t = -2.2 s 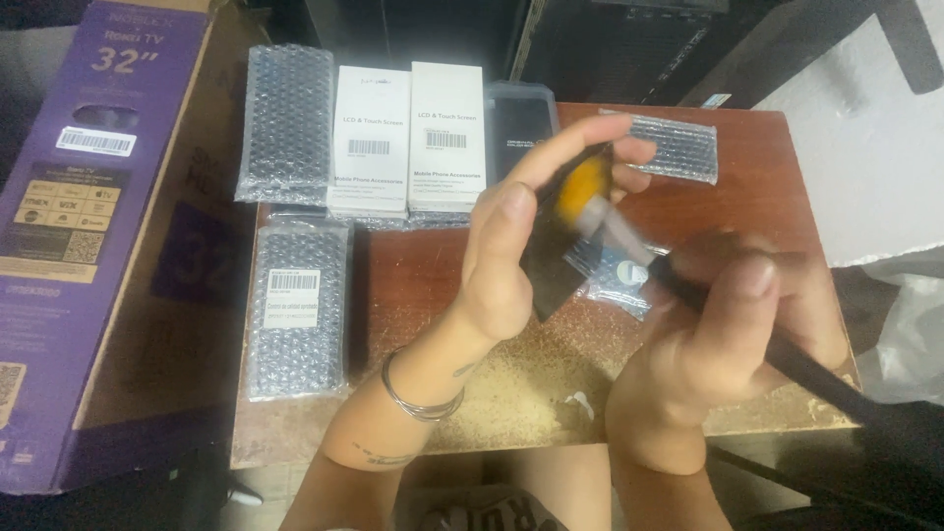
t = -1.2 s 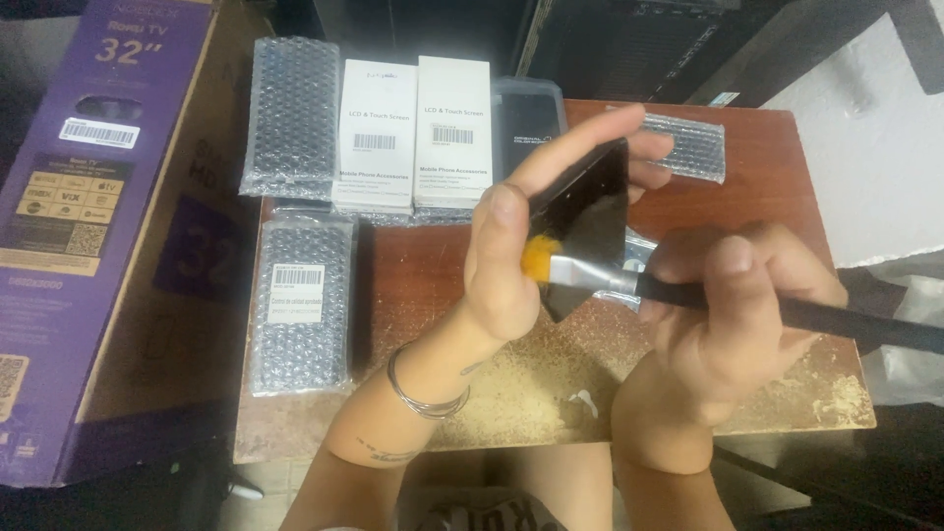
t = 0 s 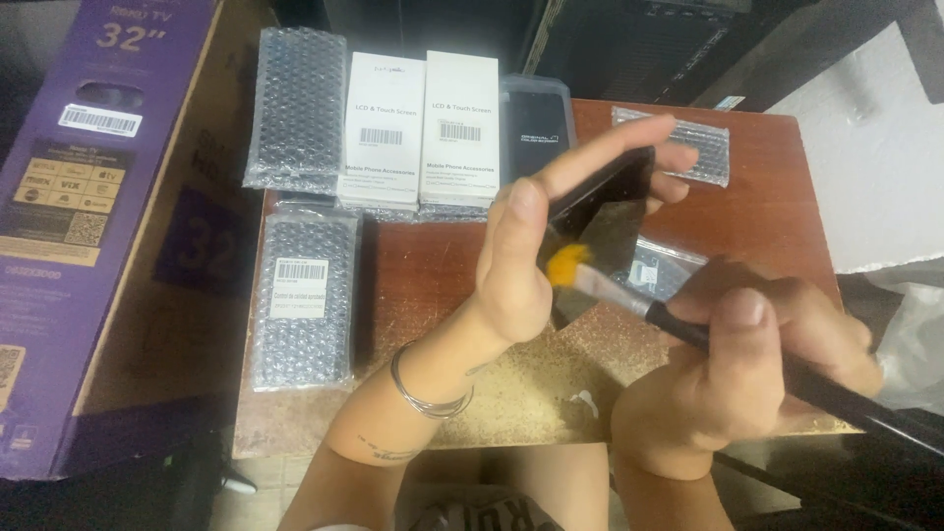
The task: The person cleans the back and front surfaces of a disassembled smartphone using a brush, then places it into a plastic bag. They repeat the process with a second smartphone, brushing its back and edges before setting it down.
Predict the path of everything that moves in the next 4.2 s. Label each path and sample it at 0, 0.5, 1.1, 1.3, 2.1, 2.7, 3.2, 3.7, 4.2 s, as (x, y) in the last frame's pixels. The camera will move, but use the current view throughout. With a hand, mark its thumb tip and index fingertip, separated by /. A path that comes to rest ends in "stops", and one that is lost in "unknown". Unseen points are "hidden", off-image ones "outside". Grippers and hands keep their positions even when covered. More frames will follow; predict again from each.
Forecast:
black-handled brush with yellow bristles: (701, 336) (709, 310) (688, 292) (686, 284) (679, 345) (644, 402) (698, 373) (711, 386) (711, 389)
black phone with cracked screen: (597, 233) (584, 227) (569, 223) (559, 220) (517, 190) (520, 214) (508, 233) (463, 200) (449, 189)
left hand: (525, 190)/(659, 131) (510, 180)/(640, 122) (522, 153)/(621, 110) (502, 147)/(608, 104) (402, 135)/(536, 65) (355, 198)/(491, 102) (363, 263)/(491, 137) (263, 168)/(348, 59) (250, 163)/(327, 53)
right hand: (762, 288)/(686, 316) (763, 284)/(700, 302) (729, 256)/(692, 254) (725, 261)/(681, 264) (631, 284)/(618, 300) (588, 380)/(577, 349) (670, 330)/(644, 325) (697, 334)/(661, 340) (689, 322)/(664, 335)

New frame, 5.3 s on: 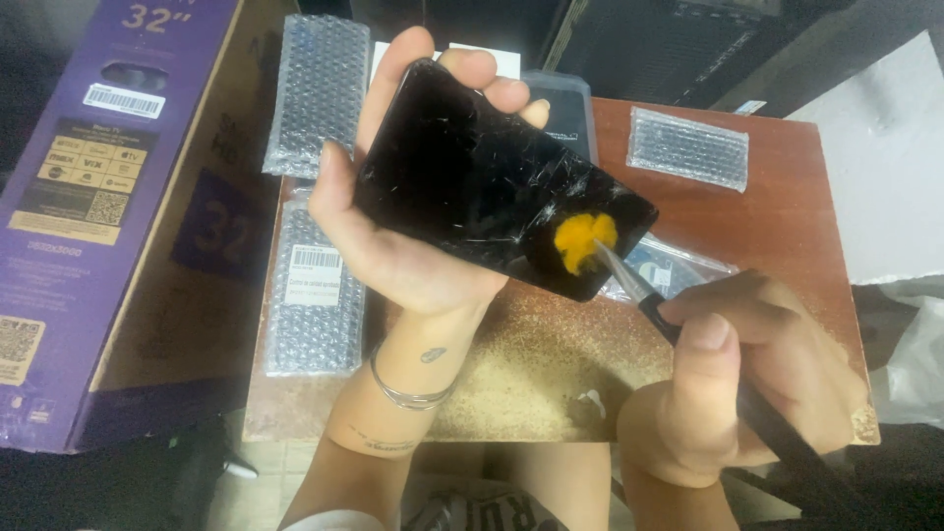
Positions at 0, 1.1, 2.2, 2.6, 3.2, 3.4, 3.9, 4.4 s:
black-handled brush with yellow bristles: (693, 348) (722, 340) (715, 390) (724, 366) (702, 354) (700, 376) (691, 401) (692, 380)
black phone with cracked screen: (499, 180) (556, 220) (510, 189) (495, 186) (512, 190) (532, 197) (566, 215) (581, 234)
left hand: (331, 147)/(423, 44) (424, 178)/(546, 92) (356, 152)/(456, 48) (338, 151)/(435, 48) (362, 163)/(463, 56) (386, 164)/(496, 66) (473, 145)/(582, 83) (532, 130)/(627, 105)
right hand: (703, 321)/(673, 318) (761, 320)/(748, 340) (674, 313)/(647, 327) (716, 297)/(678, 301) (695, 313)/(664, 323) (680, 320)/(646, 333) (658, 347)/(634, 342) (658, 354)/(651, 353)

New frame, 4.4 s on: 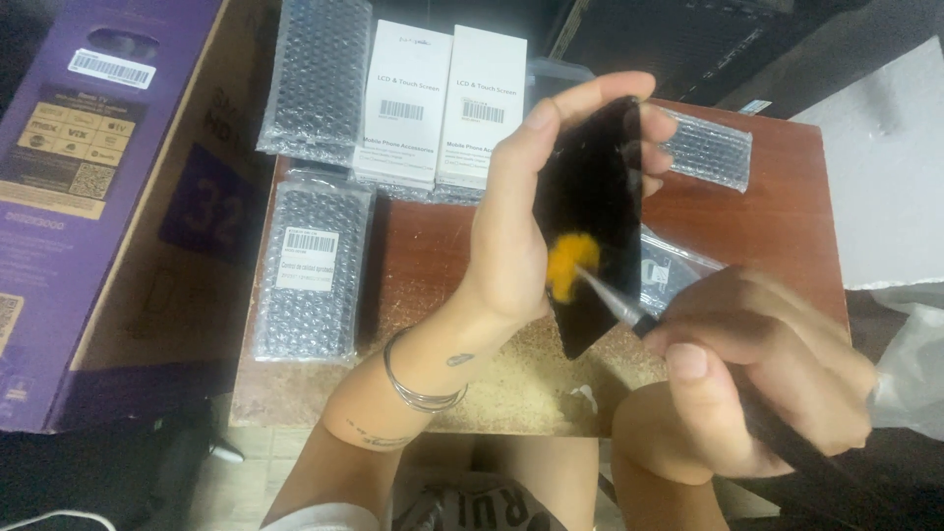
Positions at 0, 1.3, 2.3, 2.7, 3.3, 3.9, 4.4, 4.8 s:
black-handled brush with yellow bristles: (708, 376) (657, 364) (698, 420) (726, 384) (747, 383) (755, 394) (792, 397) (612, 360)
black phone with cracked screen: (594, 221) (591, 258) (590, 260) (591, 265) (560, 201) (652, 235) (566, 201) (393, 200)
left hand: (550, 109)/(651, 86) (581, 81)/(711, 151) (588, 83)/(708, 166) (596, 94)/(708, 175) (399, 146)/(572, 59) (563, 180)/(698, 119) (416, 104)/(583, 43) (143, 182)/(279, 0)
right hand: (674, 348)/(664, 347) (658, 367)/(651, 353) (684, 390)/(680, 410) (727, 359)/(726, 361) (721, 333)/(688, 354) (767, 365)/(734, 345) (753, 341)/(719, 349) (572, 353)/(627, 403)

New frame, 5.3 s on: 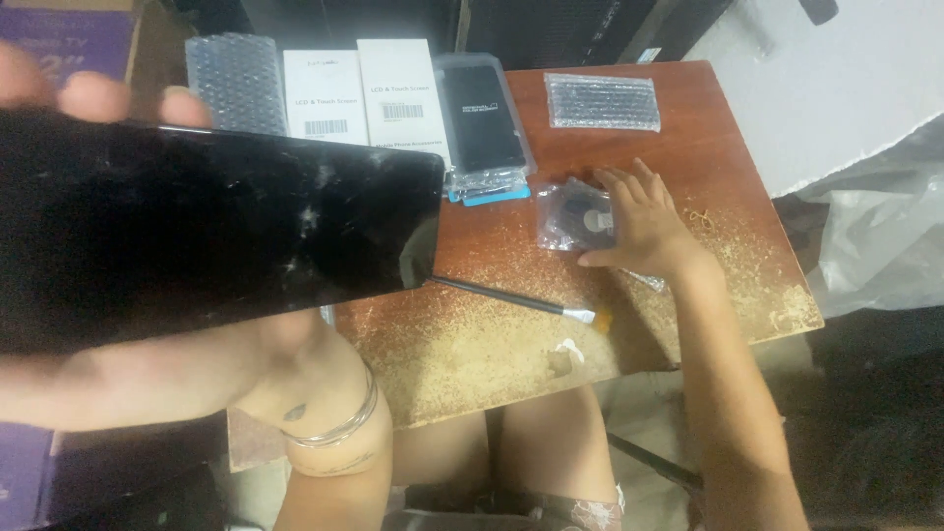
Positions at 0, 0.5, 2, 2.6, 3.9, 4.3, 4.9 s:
black phone with cracked screen: (207, 229) (411, 140) (471, 154) (436, 145) (541, 209) (551, 206) (601, 194)
clear plastic bag: (587, 217) (588, 217) (541, 222) (533, 227) (521, 204) (528, 205) (591, 188)
left hand: outside (242, 86)/outside (325, 110)/(456, 14) (242, 161)/(410, 16) (512, 199)/(538, 120) (535, 206)/(528, 146) (529, 203)/(556, 195)
right hand: (578, 263)/(592, 173) (591, 260)/(593, 171) (529, 268)/(563, 140) (539, 284)/(560, 155) (521, 263)/(573, 153) (528, 260)/(576, 140) (563, 258)/(636, 133)

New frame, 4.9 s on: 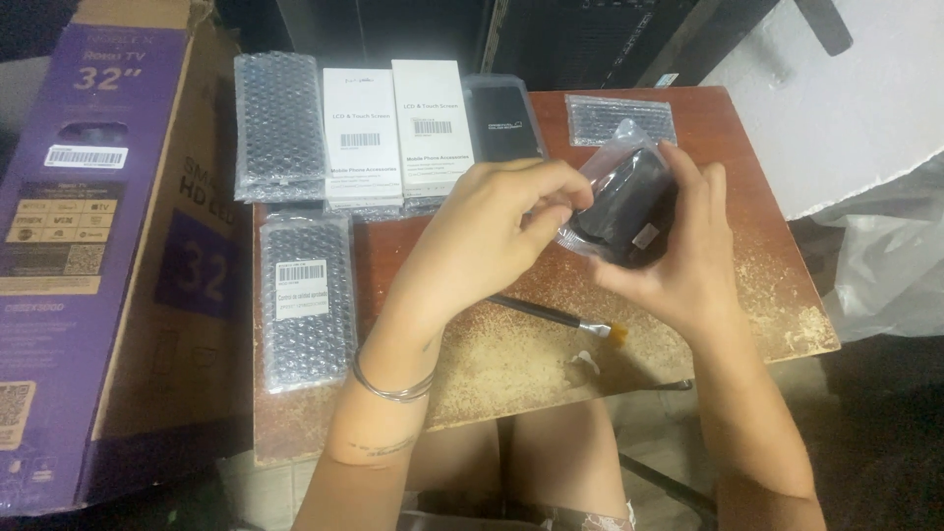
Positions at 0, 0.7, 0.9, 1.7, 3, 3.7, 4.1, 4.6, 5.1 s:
black phone with cracked screen: (628, 204) (661, 221) (659, 226) (667, 205) (387, 274) (310, 297) stops
clear plastic bag: (622, 196) (650, 212) (652, 218) (663, 198) (386, 269) (310, 297) stops
phone with exposed silver back: hidden hidden hidden hidden (630, 257) (630, 257) (630, 253) (581, 238) (528, 223)
bubble wrap sleeve: (629, 263) (629, 263) (629, 263) (629, 263) (629, 263) (629, 263) (632, 254) (609, 231) (660, 224)
left hand: (561, 209)/(587, 202) (602, 241)/(592, 247) (609, 254)/(571, 256) (625, 209)/(622, 223) (412, 362)/(332, 277) (326, 388)/(277, 327) (507, 261)/(529, 259) (499, 211)/(532, 222) (447, 201)/(489, 187)
right hand: (588, 264)/(664, 148) (615, 252)/(714, 157) (610, 266)/(711, 158) (621, 249)/(690, 160) (408, 274)/(414, 234) (455, 299)/(469, 272) (649, 303)/(668, 218) (645, 266)/(601, 176) (699, 266)/(704, 184)

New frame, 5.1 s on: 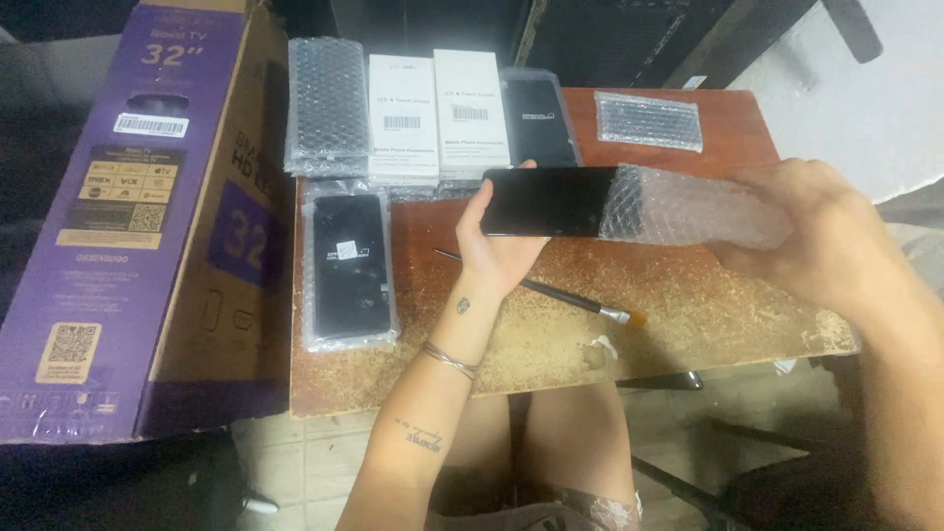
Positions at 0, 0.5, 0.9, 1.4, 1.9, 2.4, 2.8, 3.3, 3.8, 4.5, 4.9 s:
black-handled brush with yellow bristles: (543, 288) (543, 288) (543, 288) (543, 288) (543, 288) (543, 288) (543, 288) (782, 312) (797, 181) (782, 201) (771, 198)
phone with exposed silver back: (568, 202) (540, 189) (593, 185) (548, 208) (573, 241) (676, 222) (562, 223) (549, 204) (643, 134) (662, 87) (649, 87)
bubble wrap sleeve: (693, 209) (659, 245) stops
left hand: (490, 180)/(529, 170) (468, 181)/(495, 158) (469, 181)/(523, 162) (502, 150)/(598, 155) (554, 198)/(594, 171) (602, 182)/(751, 134) (501, 169)/(606, 155) (491, 179)/(598, 142) (592, 147)/(686, 100) (622, 148)/(672, 49) (603, 139)/(665, 77)
right hand: (728, 253)/(736, 174) (664, 273)/(697, 211) (642, 234)/(646, 224) (551, 302)/(579, 246) (563, 294)/(602, 266) (481, 373)/(486, 334) (510, 316)/(529, 269) (780, 276)/(803, 270) outside/(885, 211) outside/(889, 214) (892, 225)/(846, 213)

